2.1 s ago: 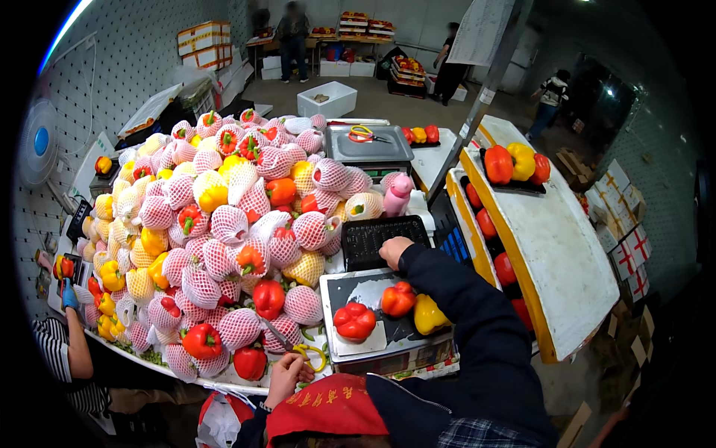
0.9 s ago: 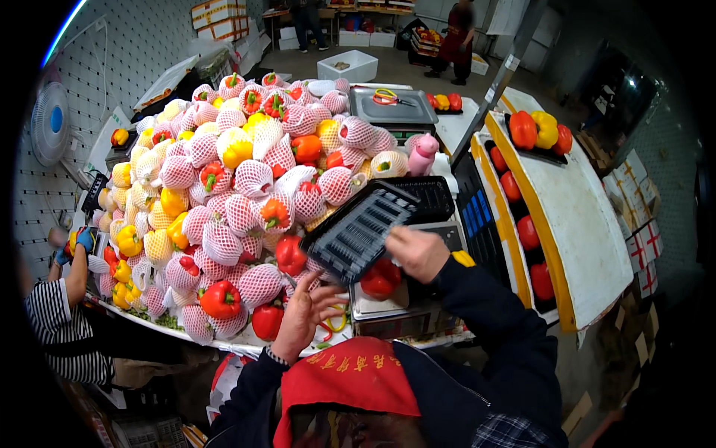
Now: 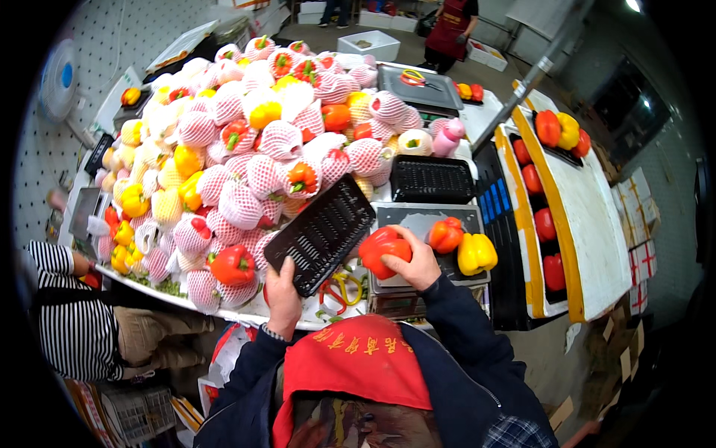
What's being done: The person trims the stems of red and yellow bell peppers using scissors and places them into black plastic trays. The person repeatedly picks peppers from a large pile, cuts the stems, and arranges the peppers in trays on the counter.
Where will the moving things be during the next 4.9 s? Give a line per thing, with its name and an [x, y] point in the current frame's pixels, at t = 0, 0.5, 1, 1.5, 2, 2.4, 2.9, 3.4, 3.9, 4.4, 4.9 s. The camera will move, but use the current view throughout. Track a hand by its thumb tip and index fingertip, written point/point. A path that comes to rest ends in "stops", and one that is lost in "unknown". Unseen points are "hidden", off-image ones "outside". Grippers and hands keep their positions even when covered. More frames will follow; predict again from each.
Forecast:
black plastic tray: [320, 234] [336, 248] [337, 249] [356, 258] [362, 267] [378, 273] [374, 277] [377, 277] [378, 279] [378, 280] [370, 283]
large red bell pepper: [384, 251] [314, 260] [305, 275] [315, 270] [322, 278] [343, 284] [335, 287] [339, 285] [338, 280] [331, 285] [328, 282]
yellow bell pepper: [477, 254] [477, 254] [477, 254] [477, 254] [480, 258] [388, 265] [382, 271] [386, 270] [383, 269] [379, 271] [375, 275]
orange-red bell pepper: [445, 234] [445, 234] [445, 234] [445, 234] [445, 234] [445, 234] [445, 234] [446, 235] [420, 253] [418, 255] [414, 262]
left hand: [289, 258]/[288, 244] [279, 266]/[296, 251] [293, 280]/[291, 260] [299, 270]/[308, 257] [310, 277]/[318, 263] [331, 283]/[340, 267] [318, 281]/[333, 269] [323, 279]/[336, 268] [324, 272]/[333, 266] [319, 276]/[328, 270] [314, 274]/[325, 265]
right hand: [382, 262]/[390, 228] [316, 284]/[320, 234] [312, 301]/[293, 265] [414, 260]/[433, 225] [483, 257]/[493, 245] [385, 275]/[402, 245] [414, 250]/[431, 219] [441, 236]/[459, 212] [430, 237]/[429, 228] [433, 250]/[424, 238] [423, 260]/[421, 248]

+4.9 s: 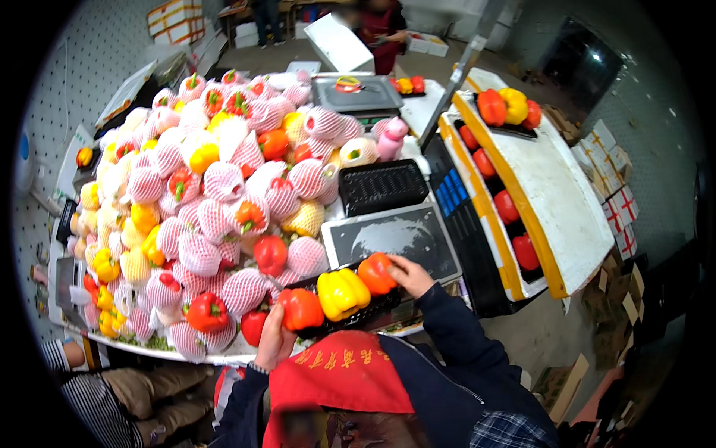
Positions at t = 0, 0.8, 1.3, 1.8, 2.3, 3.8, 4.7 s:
black plastic tray: [341, 301] [457, 216] [545, 157] [532, 153] stops
large red bell pepper: [300, 309] [405, 204] [520, 134] [513, 140] stops
yellow bell pepper: [342, 293] [472, 203] [551, 144] [538, 145] stops
orange-red bell pepper: [378, 273] [522, 192] [573, 148] [554, 145] [551, 136] stops
left hand: [283, 306]/[292, 294] [386, 197]/[390, 193] [518, 119]/[501, 133] [519, 131]/[498, 132] [492, 136]/[481, 126] [383, 214]/[383, 219] [379, 222]/[379, 227]
right hand: [386, 269]/[384, 256] [536, 195]/[528, 181] [583, 143]/[572, 146] [557, 139]/[548, 143] [560, 137]/[558, 145] [540, 161]/[543, 156] [543, 160]/[544, 157]

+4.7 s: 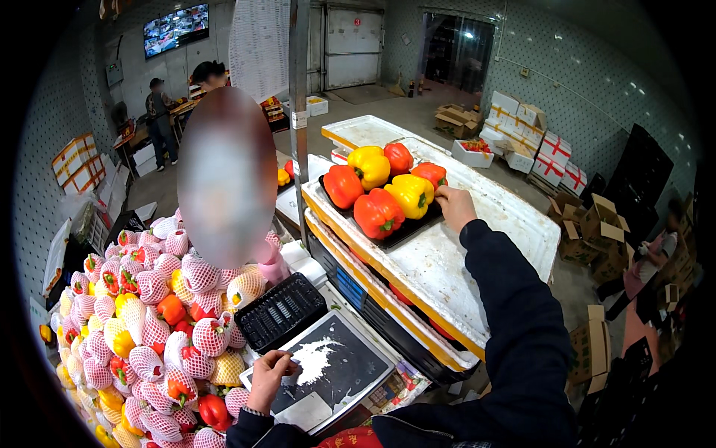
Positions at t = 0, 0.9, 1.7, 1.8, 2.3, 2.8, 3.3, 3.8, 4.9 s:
scissors with red and yellow handles: outside outside outside outside outside [259, 447] [269, 443] outside [246, 439]
red bell pepper: hidden hidden [209, 447] [209, 447] [209, 447] [211, 441] [205, 447] outside outside
white foam net sleeve: hidden hidden [209, 447] [209, 447] [209, 447] [210, 442] outside outside outside
left hand: [287, 355]/[292, 358] [286, 363]/[291, 366] [291, 415]/[295, 414] [287, 424]/[290, 421] outside [229, 446]/[204, 429] outside/[190, 433] outside/[235, 442] outside
right hand: [436, 200]/[437, 196] [436, 190]/[437, 189] [356, 277]/[362, 284] [319, 344]/[325, 347] [277, 446]/[260, 430] outside/[261, 424] outside/[271, 425] outside/[236, 433] [263, 445]/[251, 421]

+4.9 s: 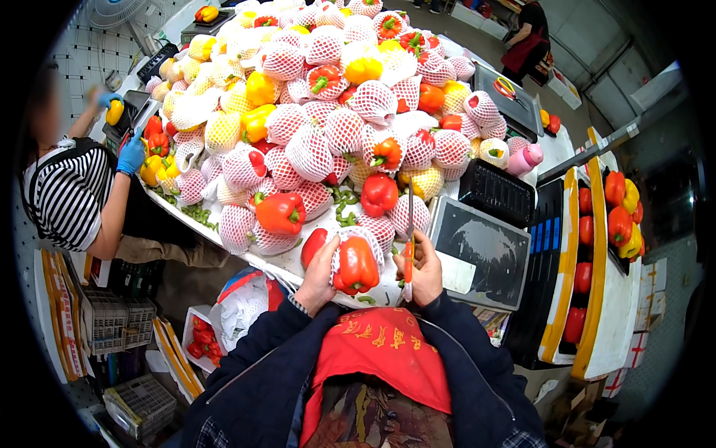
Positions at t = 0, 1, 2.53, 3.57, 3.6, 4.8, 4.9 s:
scissors with red and yellow handles: [409, 244] [442, 276] [516, 286] [458, 295] [456, 294] [455, 297] [463, 309]
red bell pepper: [356, 264] [406, 267] [493, 257] stops
white foam net sleeve: [359, 244] [338, 218] [376, 224] [379, 265] [378, 265] [394, 260] [412, 254]
red bell pepper with long stem: [379, 195] [379, 195] [377, 189] [420, 241] [419, 241] [425, 234] [443, 229]
left hand: [336, 237]/[351, 239] [308, 197]/[330, 194] [387, 202]/[363, 180] [385, 224]/[412, 229] [382, 224]/[410, 230] [408, 229]/[413, 214] [435, 229]/[435, 211]
right hand: [391, 260]/[406, 233] [434, 261]/[412, 244] [496, 278]/[525, 262] [442, 307]/[461, 283] [440, 306]/[459, 282] [439, 310]/[455, 292] [446, 317]/[462, 300]

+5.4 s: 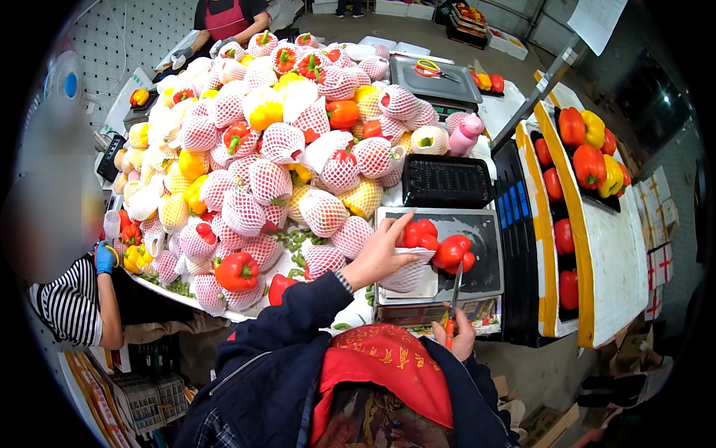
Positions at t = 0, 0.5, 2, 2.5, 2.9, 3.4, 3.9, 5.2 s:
scissors with red and yellow handles: [453, 310] [430, 309] [369, 283] [370, 277] [371, 276] [351, 270] stops
white foam net sleeve: [403, 271] [301, 255] [298, 249] stops
yellow bell pepper in foam net: [174, 212] [174, 212] [174, 212] [174, 212] [174, 212] [174, 212] [171, 217] [157, 236]
left hand: [414, 257]/[410, 218] [285, 250]/[270, 233] [205, 168]/[188, 159] [216, 162]/[187, 150] [210, 170]/[189, 149] [218, 188]/[203, 172] [197, 205]/[175, 197] [174, 230]/[155, 222]
right hand: [433, 325]/[447, 304] [414, 323]/[423, 301] [358, 300]/[365, 276] [359, 295]/[368, 271] [360, 293]/[369, 271] [345, 292]/[347, 270] [346, 288]/[347, 272] [342, 292]/[346, 270]

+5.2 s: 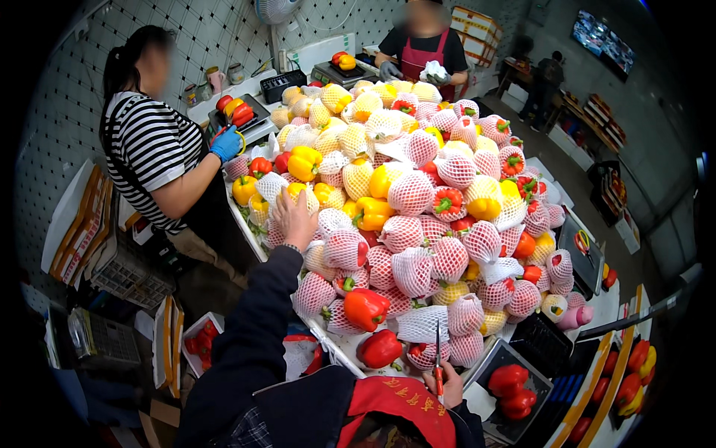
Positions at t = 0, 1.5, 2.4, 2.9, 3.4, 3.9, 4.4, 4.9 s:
scissors with red and yellow handles: [439, 367] [440, 366] [434, 364] [436, 364] [438, 363] [455, 347] [465, 358] [427, 375]
large yellow bell pepper: [386, 180] [387, 177] [388, 174] [383, 166] [404, 253] [415, 329] [392, 329] [390, 337]
white foam net with paper liner: [398, 174] [399, 173] [401, 173] [395, 160] [418, 229] [439, 307] [437, 321] [431, 323]
left hand: [315, 211]/[304, 189] [391, 192]/[376, 166] [383, 189]/[386, 164] [388, 184]/[380, 146] [385, 256]/[394, 230] [395, 343]/[416, 306] [371, 335]/[399, 302] [373, 343]/[398, 309]
right hand: [422, 376]/[435, 361] [425, 373]/[438, 360] [421, 373]/[433, 360] [422, 373]/[436, 360] [424, 370]/[441, 352] [432, 351]/[457, 325] [449, 360]/[464, 342] [424, 384]/[432, 362]

